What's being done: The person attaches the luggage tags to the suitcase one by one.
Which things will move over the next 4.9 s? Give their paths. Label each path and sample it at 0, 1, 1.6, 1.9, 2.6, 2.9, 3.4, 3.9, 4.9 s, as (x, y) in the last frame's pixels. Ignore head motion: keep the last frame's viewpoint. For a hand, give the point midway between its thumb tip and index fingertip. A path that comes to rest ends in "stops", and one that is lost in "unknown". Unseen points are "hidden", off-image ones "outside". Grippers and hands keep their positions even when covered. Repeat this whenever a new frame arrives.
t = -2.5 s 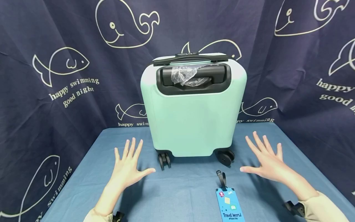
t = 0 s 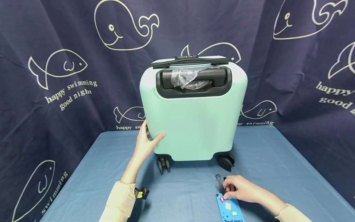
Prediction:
blue luggage tag with black strap: (230, 209) (232, 205) (231, 202) (232, 200) (235, 190) (237, 183) (237, 176) (239, 166) (244, 149)
right hand: (229, 196) (230, 189) (228, 185) (231, 182) (236, 174) (237, 168) (238, 161) (242, 154) (247, 131)

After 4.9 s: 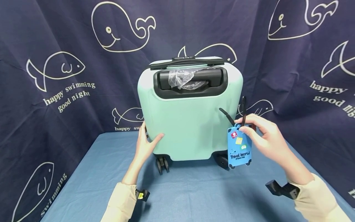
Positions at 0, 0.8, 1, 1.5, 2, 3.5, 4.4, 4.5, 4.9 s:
blue luggage tag with black strap: (240, 147) (234, 127) (232, 119) (228, 102) (219, 88) (209, 81) (201, 78) (202, 77) (203, 76)
right hand: (243, 130) (238, 107) (236, 99) (232, 78) (219, 63) (203, 62) (199, 60) stops

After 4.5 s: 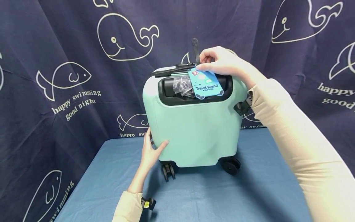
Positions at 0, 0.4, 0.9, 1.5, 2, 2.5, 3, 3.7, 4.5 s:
left hand: (162, 133) (162, 133) (162, 133) (155, 130) (147, 117) (140, 93) (144, 75) (159, 59) (179, 49)

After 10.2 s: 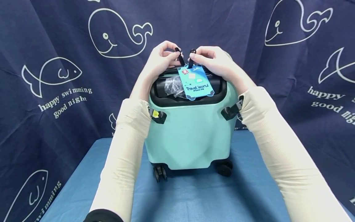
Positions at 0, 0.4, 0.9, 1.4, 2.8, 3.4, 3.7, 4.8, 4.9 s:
left hand: (182, 52) (188, 56) (184, 58) (186, 59) stops
right hand: (196, 59) (196, 55) (192, 48) (193, 47) (191, 51) (193, 52) (196, 52) (193, 57) (194, 56)

